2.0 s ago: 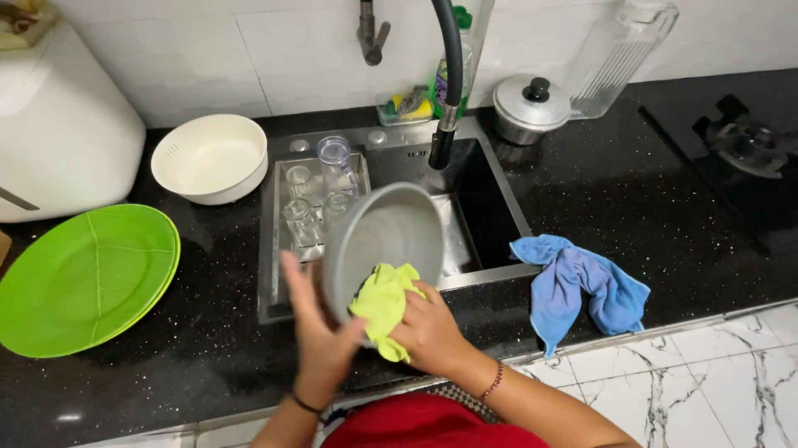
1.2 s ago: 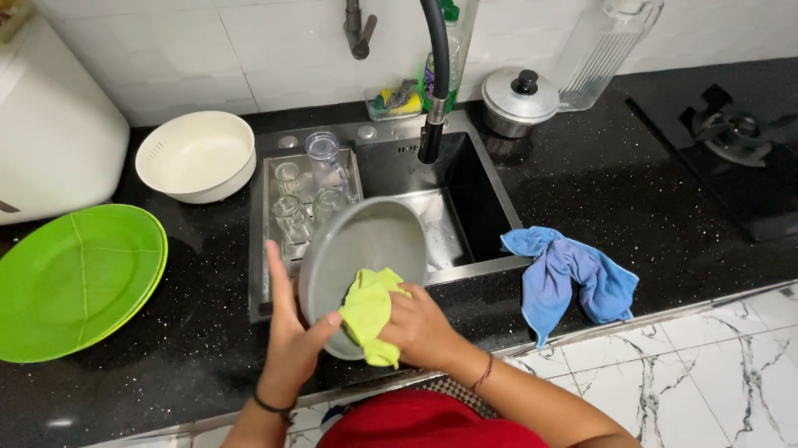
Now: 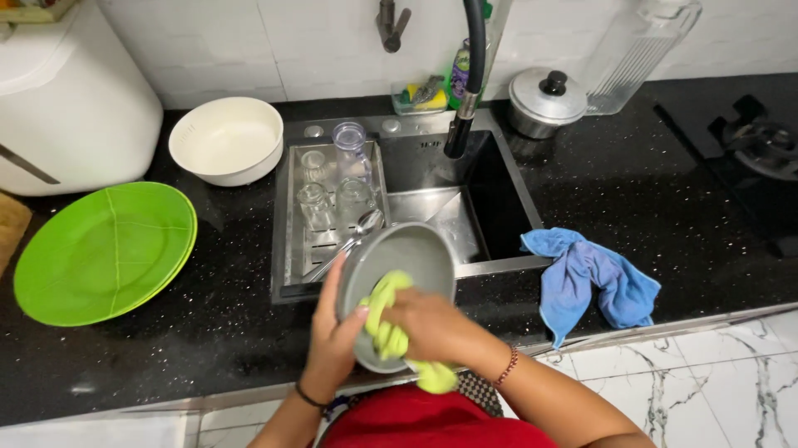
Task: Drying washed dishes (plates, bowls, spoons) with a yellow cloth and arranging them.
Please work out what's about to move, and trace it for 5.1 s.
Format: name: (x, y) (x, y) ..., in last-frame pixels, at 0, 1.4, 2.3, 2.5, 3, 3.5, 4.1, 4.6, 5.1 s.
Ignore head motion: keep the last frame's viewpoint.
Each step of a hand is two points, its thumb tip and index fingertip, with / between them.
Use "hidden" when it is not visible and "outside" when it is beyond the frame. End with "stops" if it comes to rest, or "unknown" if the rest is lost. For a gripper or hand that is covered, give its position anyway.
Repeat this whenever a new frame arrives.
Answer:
gray bowl: (399, 292) (400, 286) (395, 280) (417, 284) (396, 280) (443, 316) (402, 313) (400, 305) (334, 311)
yellow cloth: (395, 324) (449, 252) (408, 292) (394, 298) (399, 319) (527, 344) (493, 261) (394, 307) (387, 257)
left hand: (366, 311)/(345, 255) (361, 296)/(346, 253) (360, 296)/(342, 250) (375, 298)/(362, 255) (344, 290)/(338, 251) (328, 279)/(351, 253) (320, 301)/(359, 295) (378, 335)/(385, 320) (298, 333)/(303, 355)
right hand: (406, 343)/(387, 308) (436, 283)/(422, 247) (410, 318)/(391, 275) (401, 339)/(366, 306) (395, 394)/(369, 330) (525, 351)/(490, 323) (503, 239)/(487, 230) (378, 364)/(362, 320) (392, 263)/(377, 240)

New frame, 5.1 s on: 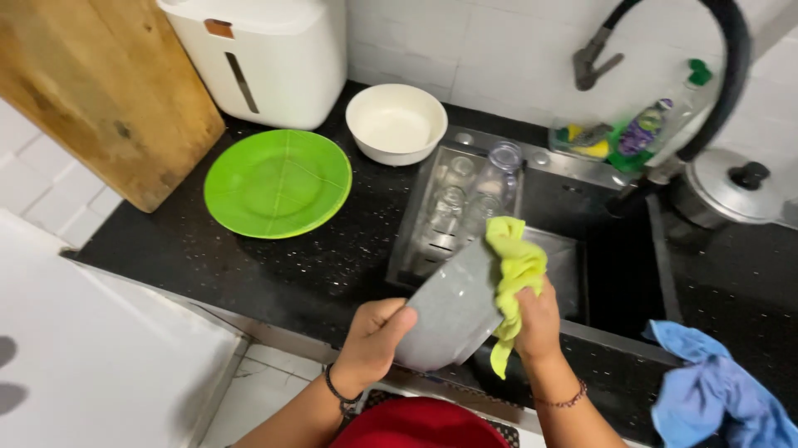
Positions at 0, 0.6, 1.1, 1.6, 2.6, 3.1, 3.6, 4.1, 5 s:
gray bowl: (451, 305) (285, 192) (297, 194) (325, 177) (319, 192) (333, 167) (325, 172) (337, 197) (403, 97)
yellow cloth: (514, 276) (332, 277) (315, 155) (333, 174) (360, 173) (323, 178) (408, 230) (387, 193) (363, 267)
left hand: (414, 311)/(408, 332) (207, 198)/(251, 187) (268, 185)/(291, 195) (284, 175)/(304, 185) (297, 180)/(315, 198) (296, 183)/(318, 188) (263, 150)/(300, 150) (300, 184)/(322, 195) (414, 147)/(405, 142)
right hand: (521, 284)/(508, 256) (308, 287)/(307, 271) (315, 165)/(311, 122) (307, 203)/(319, 166) (351, 192)/(368, 158) (300, 217)/(292, 172) (397, 235)/(404, 215) (381, 190)/(391, 163) (362, 272)/(372, 278)

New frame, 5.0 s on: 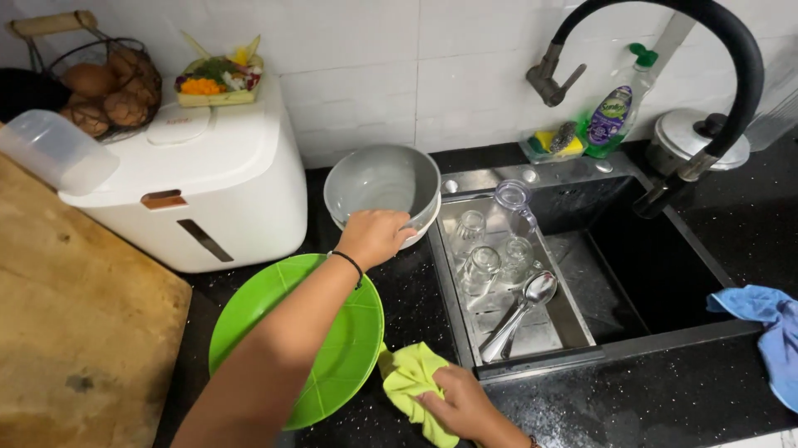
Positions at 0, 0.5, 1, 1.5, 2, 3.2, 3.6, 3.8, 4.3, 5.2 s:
yellow cloth: (418, 386) (413, 379) (410, 376) (421, 382) (429, 382) (423, 367) (422, 371) (422, 371) (452, 405) (652, 391)
green leaf-pattern plate: (297, 339) (297, 339) (297, 339) (297, 339) (297, 339) (277, 333) (261, 344) (234, 343) (247, 356) (646, 340)
left hand: (414, 232)/(400, 230) (415, 231)/(402, 232) (419, 232)/(405, 234) (344, 270)/(333, 252) (254, 401)/(208, 417) (206, 382)/(217, 392) (203, 386)/(204, 365) (176, 383)/(172, 368) (215, 432)/(182, 400) (598, 374)/(601, 349)
right hand: (421, 394)/(434, 393) (417, 395)/(423, 385) (419, 394)/(426, 385) (422, 393)/(424, 386) (425, 380)/(427, 378) (422, 369)/(430, 368) (421, 370)/(423, 364) (421, 370)/(422, 362) (465, 380)/(448, 369) outside/(611, 397)

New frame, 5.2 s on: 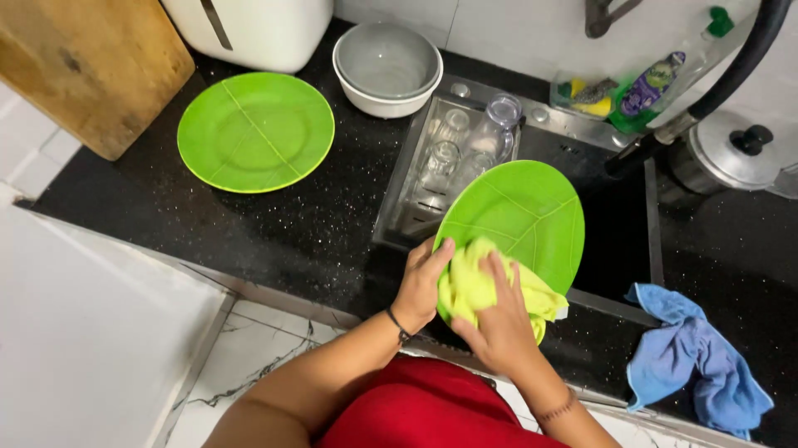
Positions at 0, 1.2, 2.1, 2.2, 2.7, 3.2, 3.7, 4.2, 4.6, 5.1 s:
yellow cloth: (496, 289) (515, 256) (533, 254) (581, 233) (505, 295) (549, 249) (538, 266) (534, 246) (489, 277) (535, 251)
green leaf-pattern plate: (511, 243) (507, 235) (550, 250) (546, 260) (510, 220) (526, 273) (503, 230) (516, 269) (503, 227) (485, 220)
left hand: (450, 241)/(469, 232) (448, 239)/(465, 236) (488, 257)/(498, 235) (490, 263)/(500, 243) (447, 225)/(462, 227) (469, 254)/(487, 253) (432, 237)/(451, 240) (456, 261)/(473, 260) (441, 235)/(461, 229) (425, 225)/(447, 227)
right hand: (452, 323)/(460, 277) (484, 275)/(496, 230) (487, 277)/(500, 231) (522, 242)/(564, 201) (490, 308)/(487, 268) (501, 260)/(545, 216) (524, 279)/(535, 225) (514, 262)/(523, 206) (467, 306)/(467, 246) (506, 250)/(538, 202)

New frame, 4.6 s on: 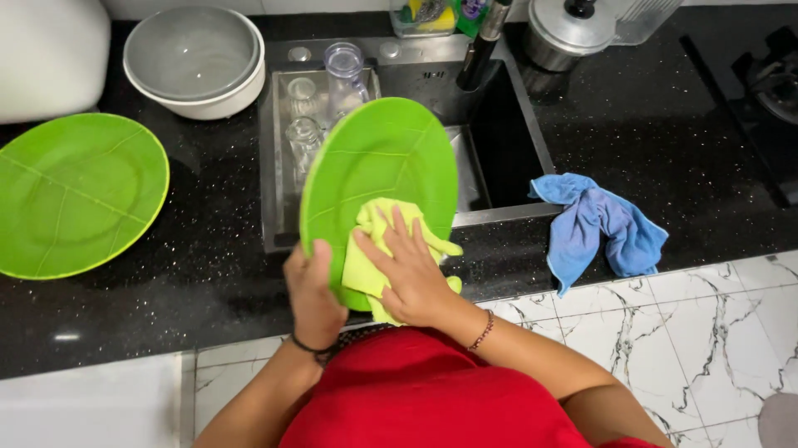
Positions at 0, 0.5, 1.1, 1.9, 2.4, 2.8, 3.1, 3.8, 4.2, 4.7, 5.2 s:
yellow cloth: (393, 253) (427, 207) (441, 190) (456, 196) (446, 219) (444, 230) (473, 250) (518, 275) (514, 212) (428, 225) (441, 226)
green leaf-pattern plate: (379, 203) (360, 202) (380, 209) (395, 203) (451, 210) (398, 204) (412, 192) (459, 190) (405, 216) (414, 208) (371, 206)
left hand: (319, 239)/(341, 222) (299, 235)/(327, 225) (325, 233)/(346, 221) (339, 232)/(358, 216) (393, 232)/(410, 222) (331, 217)/(353, 208) (327, 196)/(349, 186) (353, 223)/(378, 228) (317, 228)/(347, 222) (346, 212)/(374, 214) (287, 231)/(321, 221)
right hand: (386, 288)/(357, 233) (402, 217)/(409, 160) (405, 188)/(423, 130) (421, 196)/(438, 140) (415, 241)/(404, 178) (414, 261)/(419, 190) (465, 264)/(442, 239) (539, 215)/(514, 193) (543, 175)/(524, 164) (383, 267)/(368, 216) (428, 224)/(427, 184)

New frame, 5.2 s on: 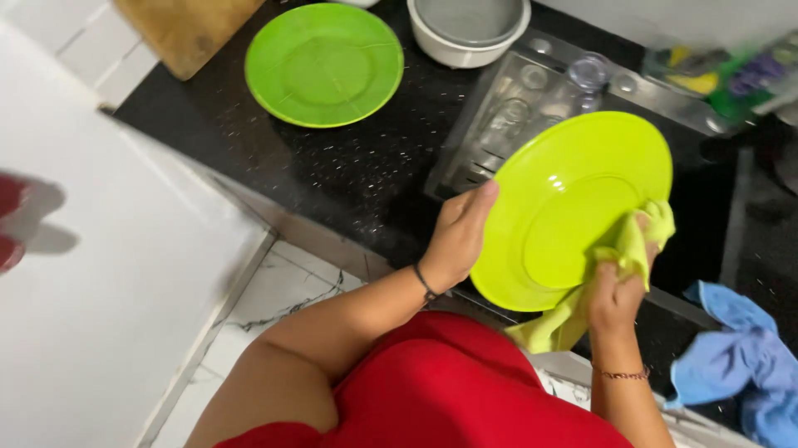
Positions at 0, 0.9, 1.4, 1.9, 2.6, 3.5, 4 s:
yellow cloth: (611, 271) (494, 250) (508, 237) (722, 337) (674, 316) (572, 259) (523, 299)
green leaf-pattern plate: (571, 212) (463, 188) (426, 194) (458, 236) (435, 194) (419, 171) (419, 171)
green leaf-pattern plate: (324, 65) (324, 65) (324, 65) (324, 65) (324, 65) (324, 65) (354, 77)
left hand: (489, 187)/(516, 197) (375, 163)/(407, 187) (339, 177)/(355, 211) (394, 270)/(431, 268) (432, 259)/(464, 245) (351, 191)/(346, 169) (297, 93)/(304, 103)
right hand: (598, 261)/(625, 225) (456, 256)/(487, 216) (526, 218)/(545, 173) outside (719, 292)/(725, 270) (618, 243)/(628, 231) (513, 277)/(523, 290)

